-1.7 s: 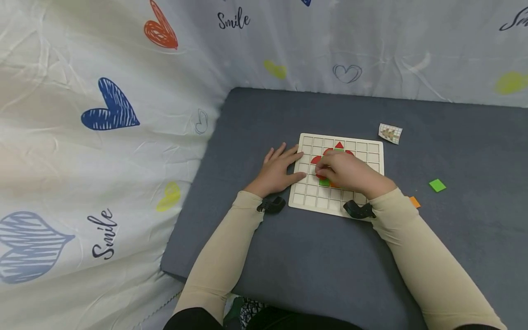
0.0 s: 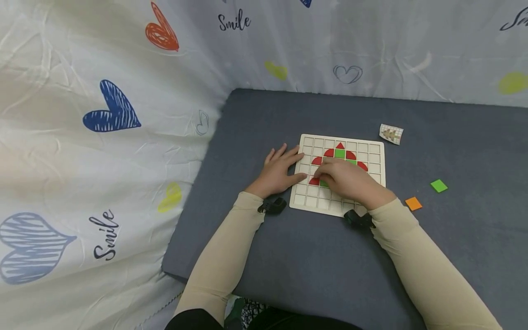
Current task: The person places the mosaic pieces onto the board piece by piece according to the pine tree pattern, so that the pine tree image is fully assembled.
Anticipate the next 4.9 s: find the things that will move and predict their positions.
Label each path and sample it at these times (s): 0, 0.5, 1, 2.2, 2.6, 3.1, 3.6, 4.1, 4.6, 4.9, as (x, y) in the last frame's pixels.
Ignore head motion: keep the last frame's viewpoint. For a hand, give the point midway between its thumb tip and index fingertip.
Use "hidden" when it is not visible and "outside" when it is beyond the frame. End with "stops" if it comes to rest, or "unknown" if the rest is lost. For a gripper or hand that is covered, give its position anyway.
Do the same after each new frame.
green square mosaic tile: (439, 186) (439, 186) (439, 186) (439, 187) (432, 187) (410, 184) (379, 183) (348, 193) (338, 195) (336, 195)
right hand: (316, 179) (337, 183) (369, 191) (438, 188) (429, 187) (407, 184) (375, 185) (345, 195) (335, 199) (334, 199)

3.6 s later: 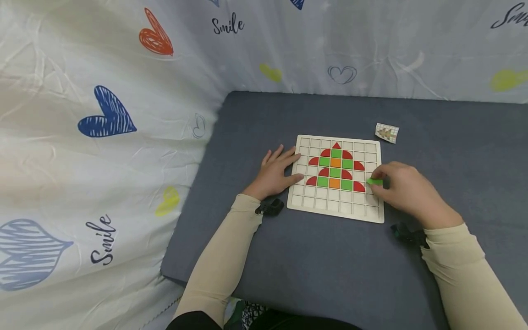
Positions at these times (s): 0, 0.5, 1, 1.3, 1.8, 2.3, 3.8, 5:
green square mosaic tile: (375, 182) (345, 192) (334, 195) (333, 194) (334, 195) (334, 195) (334, 195) hidden
orange square mosaic tile: (410, 201) (410, 201) (410, 201) (410, 201) (410, 201) hidden (401, 200) (334, 205)
right hand: (372, 184) (341, 194) (331, 199) (331, 199) (335, 201) (363, 200) (395, 203) (330, 210)

